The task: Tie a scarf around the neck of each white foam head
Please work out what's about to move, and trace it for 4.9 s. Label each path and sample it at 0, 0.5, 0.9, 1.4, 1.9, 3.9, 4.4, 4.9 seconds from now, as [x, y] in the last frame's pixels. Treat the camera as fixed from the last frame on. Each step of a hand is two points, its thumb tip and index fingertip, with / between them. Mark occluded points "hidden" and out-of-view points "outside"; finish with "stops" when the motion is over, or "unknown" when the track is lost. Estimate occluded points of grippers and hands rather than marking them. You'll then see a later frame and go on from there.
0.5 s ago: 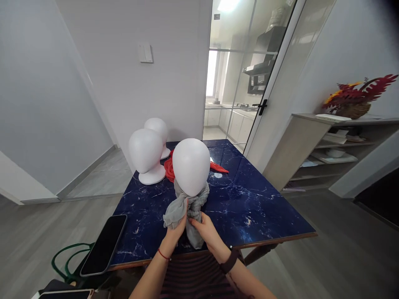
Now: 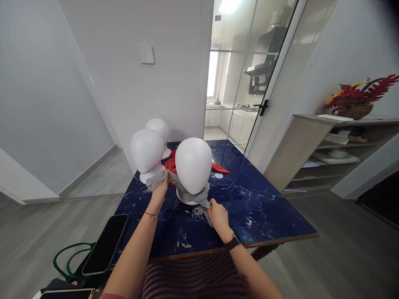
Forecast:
white foam head: [193, 165] [193, 165] [193, 165] [193, 165] [189, 167] hidden [221, 127] [225, 128]
gray scarf: [195, 199] [190, 218] [194, 220] [192, 220] [191, 220] hidden [221, 152] [222, 152]
right hand: [210, 206]/[209, 205] [193, 219]/[190, 225] [205, 211]/[205, 206] [204, 204]/[210, 191] unknown

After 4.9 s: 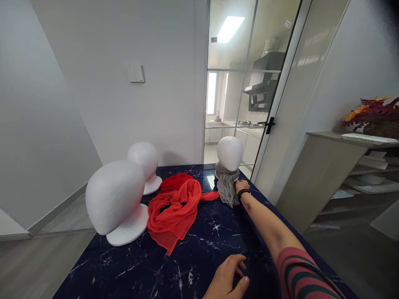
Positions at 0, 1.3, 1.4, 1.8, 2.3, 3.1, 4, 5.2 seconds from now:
white foam head: [116, 199] [116, 199] [116, 199] [115, 198] [114, 195] [142, 203] [172, 235] [154, 224]
coral red scarf: [175, 213] [172, 219] [176, 220] [192, 213] [189, 213] [198, 213] [213, 208] [205, 215]
left hand: [248, 279]/[248, 260] [159, 257]/[155, 240] [162, 255]/[161, 239] [132, 228]/[105, 229] [134, 221]/[113, 221] [153, 238]/[141, 228] [184, 276]/[162, 246] [173, 259]/[150, 239]
right hand: [237, 177]/[237, 176] [168, 247]/[173, 232] [180, 233]/[184, 227] [204, 218]/[205, 216] [198, 220]/[200, 216] [214, 218]/[215, 215] [205, 221]/[206, 217] [216, 217]/[212, 213]

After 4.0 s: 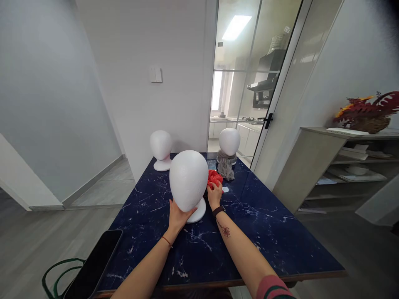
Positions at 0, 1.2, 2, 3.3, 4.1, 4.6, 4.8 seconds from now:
white foam head: [188, 181] [177, 176] hidden [178, 177] stops
coral red scarf: [214, 179] [208, 183] [212, 191] [205, 247] [204, 239] [199, 257] [195, 256]
left hand: [194, 207]/[180, 193] [187, 200]/[172, 190] unknown
right hand: [208, 184]/[208, 183] [216, 181]/[213, 181] [224, 178]/[220, 178] [214, 278]/[206, 267] [273, 225]/[271, 220] [200, 270]/[193, 268] [188, 293]/[189, 258]

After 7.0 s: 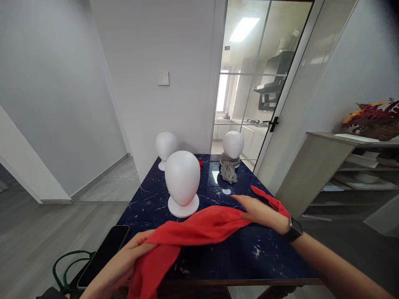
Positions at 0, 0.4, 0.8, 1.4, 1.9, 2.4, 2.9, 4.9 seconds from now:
coral red scarf: [199, 227] [187, 244] [189, 230] [199, 224] [200, 227] [198, 224] [197, 221] [179, 145]
left hand: [156, 244]/[164, 232] [144, 246]/[159, 236] [128, 233]/[144, 222] [141, 235]/[149, 234] [167, 228]/[169, 216] [162, 233]/[164, 233] [161, 221]/[162, 219] [147, 171]/[149, 166]

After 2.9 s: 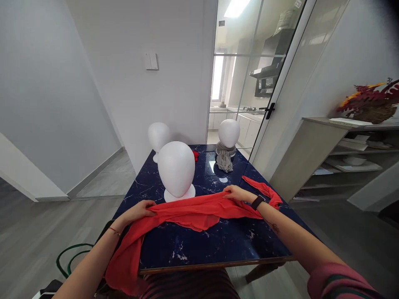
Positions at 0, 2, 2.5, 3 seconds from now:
coral red scarf: [193, 211] [171, 136] [212, 188] [201, 214]
left hand: [156, 214]/[158, 212] [137, 165]/[139, 159] [158, 187]/[163, 187] [178, 202]/[183, 198]

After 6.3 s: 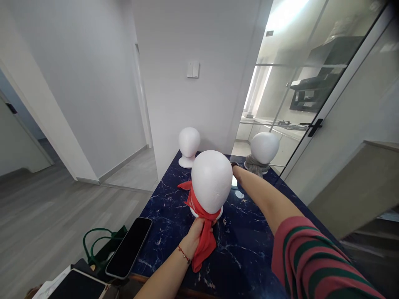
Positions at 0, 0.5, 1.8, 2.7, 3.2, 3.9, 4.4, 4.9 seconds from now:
coral red scarf: [204, 218] [205, 217] [207, 225] [207, 221] [209, 230] [214, 226] stops
left hand: [212, 219]/[212, 215] [208, 219]/[210, 217] [204, 207]/[210, 212] [209, 242]/[210, 251] [204, 244]/[203, 239] [212, 228]/[216, 211] [206, 229]/[214, 219] [211, 221]/[216, 215]

